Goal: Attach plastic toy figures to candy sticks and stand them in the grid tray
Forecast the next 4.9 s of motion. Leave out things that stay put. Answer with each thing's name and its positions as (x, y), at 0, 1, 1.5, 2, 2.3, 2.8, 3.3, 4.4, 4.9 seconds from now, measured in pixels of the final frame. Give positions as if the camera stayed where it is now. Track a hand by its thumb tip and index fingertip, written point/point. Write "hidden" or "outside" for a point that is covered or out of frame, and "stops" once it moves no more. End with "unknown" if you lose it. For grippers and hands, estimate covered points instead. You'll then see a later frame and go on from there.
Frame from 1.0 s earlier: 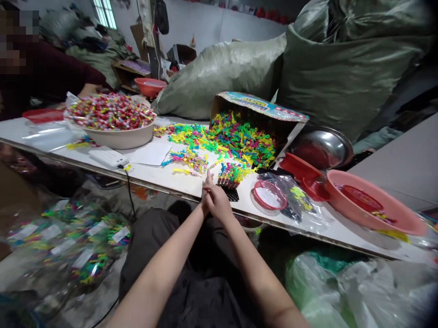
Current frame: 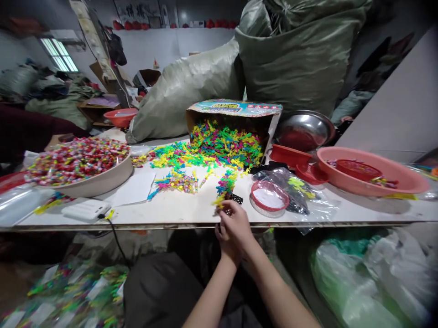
black grid tray: (232, 200) (231, 205) (231, 205) (229, 204) (227, 203) (218, 204) (222, 204) (223, 204) (225, 199)
candy stick with yellow toy figure: (222, 206) (231, 197) (231, 198) (229, 199) (226, 197) hidden hidden hidden hidden
right hand: (219, 209)/(218, 206) (231, 200)/(231, 200) (231, 200)/(232, 201) (231, 201)/(230, 201) (228, 202)/(227, 201) (230, 210)/(227, 206) stops

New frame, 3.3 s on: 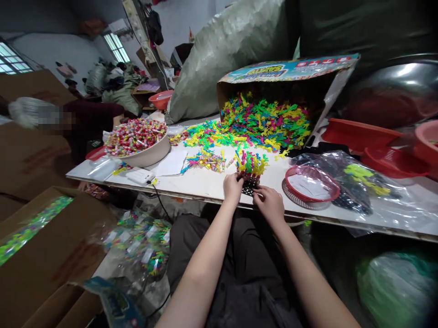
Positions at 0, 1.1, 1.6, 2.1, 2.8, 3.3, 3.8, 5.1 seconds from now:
black grid tray: (249, 186) (249, 185) (252, 181) (252, 188) (247, 191) (247, 191) (246, 188) (258, 189)
candy stick with yellow toy figure: hidden hidden hidden hidden (212, 173) (206, 174) (265, 183) (263, 181)
left hand: (244, 178)/(243, 176) (240, 180)/(244, 179) (243, 183)/(243, 179) (242, 185)/(245, 184) unknown

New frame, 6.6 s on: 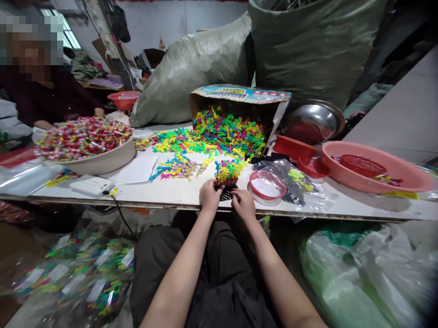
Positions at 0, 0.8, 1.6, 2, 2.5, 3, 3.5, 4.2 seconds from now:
right hand: (234, 196)/(230, 194) (234, 196)/(230, 193) (234, 197)/(229, 193) (230, 191)/(227, 188) (226, 171)/(223, 169) (222, 168)/(224, 171) (220, 167)/(225, 171) (228, 167)/(227, 169)

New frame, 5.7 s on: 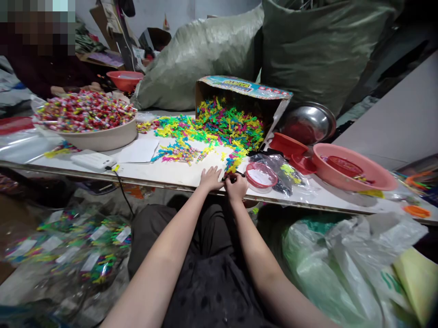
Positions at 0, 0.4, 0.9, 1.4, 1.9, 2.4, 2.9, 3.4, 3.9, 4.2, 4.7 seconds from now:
black grid tray: hidden (230, 177) (229, 177) (226, 182) (223, 183) stops
right hand: (229, 177)/(231, 176) (229, 178)/(227, 174) (227, 183)/(222, 180) (218, 192)/(213, 189) (211, 195)/(208, 189) (212, 194)/(208, 188) stops

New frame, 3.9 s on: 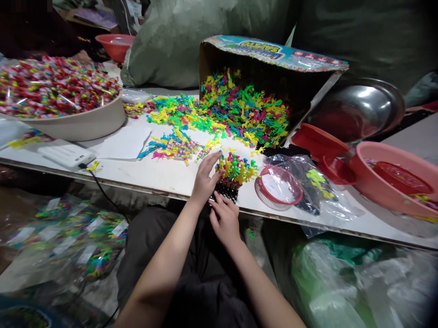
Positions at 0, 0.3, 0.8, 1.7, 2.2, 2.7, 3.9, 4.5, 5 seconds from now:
candy stick with yellow toy figure: hidden hidden (218, 173) (153, 183) (26, 149) hidden (21, 142) stops
candy stick with pink toy figure: hidden hidden hidden hidden hidden hidden (177, 144) (194, 181) (255, 199)
left hand: (223, 171)/(222, 154) (221, 173)/(218, 154) (219, 184)/(216, 182) (145, 203)/(148, 198) (15, 157)/(19, 160) unknown
right hand: (214, 210)/(208, 201) (214, 210)/(208, 201) (215, 211)/(209, 203) (213, 210)/(209, 202) (176, 185)/(172, 179) (177, 184)/(171, 177) (176, 149)/(173, 144) (198, 191)/(193, 181) (254, 207)/(254, 200)

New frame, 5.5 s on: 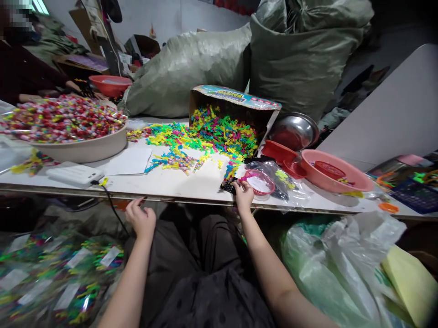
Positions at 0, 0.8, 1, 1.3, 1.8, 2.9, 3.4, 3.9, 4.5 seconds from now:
black grid tray: (230, 186) (230, 186) (230, 186) (230, 186) (230, 186) (215, 189) (215, 184) (213, 185) (215, 188)
candy stick with pink toy figure: (242, 186) (237, 179) (236, 179) (233, 178) (230, 174) (209, 172) stops
left hand: (147, 208)/(143, 198) (147, 207)/(142, 197) (147, 207)/(143, 197) (146, 208)/(142, 197) (145, 208)/(141, 198) (207, 183)/(204, 181) (213, 179)/(209, 178) stops

